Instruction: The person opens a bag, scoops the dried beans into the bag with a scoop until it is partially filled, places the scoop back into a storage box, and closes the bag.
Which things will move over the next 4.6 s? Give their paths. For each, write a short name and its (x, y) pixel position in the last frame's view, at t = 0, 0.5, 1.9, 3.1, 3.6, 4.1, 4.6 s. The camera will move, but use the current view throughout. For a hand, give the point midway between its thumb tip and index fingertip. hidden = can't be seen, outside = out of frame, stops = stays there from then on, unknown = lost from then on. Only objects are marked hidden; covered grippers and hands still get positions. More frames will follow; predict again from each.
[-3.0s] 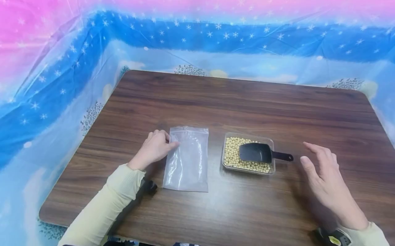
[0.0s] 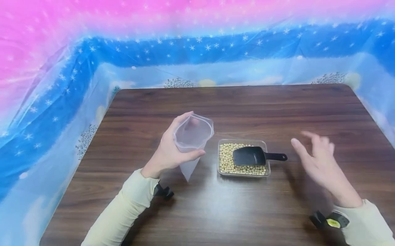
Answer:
clear plastic zip bag: (193, 142) (200, 149) (200, 149) (202, 151) (201, 152) (204, 150) (201, 147)
black plastic scoop: (256, 156) (257, 156) (264, 154) (232, 144) (233, 144) (259, 141) (278, 162)
left hand: (195, 133) (202, 141) (201, 141) (209, 142) (209, 143) (206, 141) (202, 138)
right hand: (285, 139) (278, 154) (285, 152) (266, 131) (268, 130) (292, 128) (295, 147)

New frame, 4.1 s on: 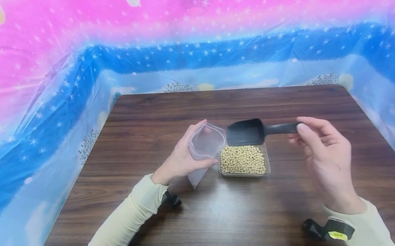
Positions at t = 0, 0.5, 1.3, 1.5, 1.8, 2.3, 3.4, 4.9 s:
black plastic scoop: (255, 131) (274, 155) (260, 157) (259, 155) (260, 152) (270, 134) (235, 133) (278, 154)
right hand: (288, 125) (292, 144) (279, 153) (279, 153) (283, 151) (298, 134) (270, 127) (291, 139)

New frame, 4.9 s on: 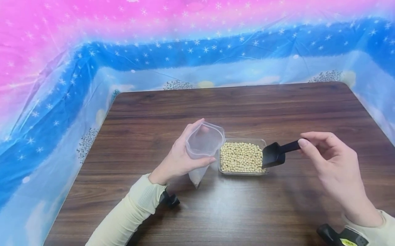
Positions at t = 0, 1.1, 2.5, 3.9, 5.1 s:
black plastic scoop: (278, 153) (262, 156) (266, 146) (238, 130) (240, 127)
right hand: (292, 139) (280, 149) (290, 143) (268, 123) (271, 121)

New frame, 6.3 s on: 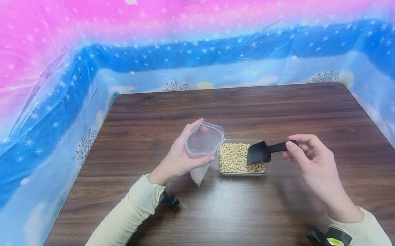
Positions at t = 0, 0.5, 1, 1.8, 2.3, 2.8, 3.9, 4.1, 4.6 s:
black plastic scoop: (265, 152) (266, 154) (261, 155) (259, 156) (260, 153) (265, 142) (249, 125) (243, 125) (236, 125)
right hand: (280, 140) (276, 142) (279, 145) (274, 148) (278, 147) (285, 139) (276, 122) (273, 120) (267, 117)

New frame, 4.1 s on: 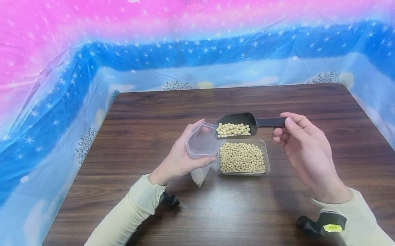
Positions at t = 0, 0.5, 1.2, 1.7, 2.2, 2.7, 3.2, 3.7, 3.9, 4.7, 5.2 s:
black plastic scoop: (245, 124) (238, 124) (238, 123) (239, 123) (242, 124) (267, 132) (267, 148) (269, 156) (267, 156) (260, 156) (260, 156)
right hand: (275, 120) (269, 117) (269, 115) (271, 115) (275, 116) (300, 126) (286, 137) (269, 145) (270, 144) (277, 146) (274, 149)

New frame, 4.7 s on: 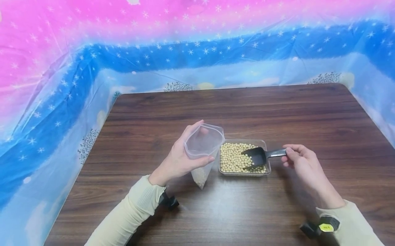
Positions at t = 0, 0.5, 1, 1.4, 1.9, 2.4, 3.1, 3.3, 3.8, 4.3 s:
black plastic scoop: (261, 156) (260, 157) (263, 147) (267, 138) (260, 126) (241, 124) stops
right hand: (278, 146) (275, 150) (280, 145) (288, 137) (286, 125) (270, 118) (269, 115) (270, 115) (273, 114) (274, 114)

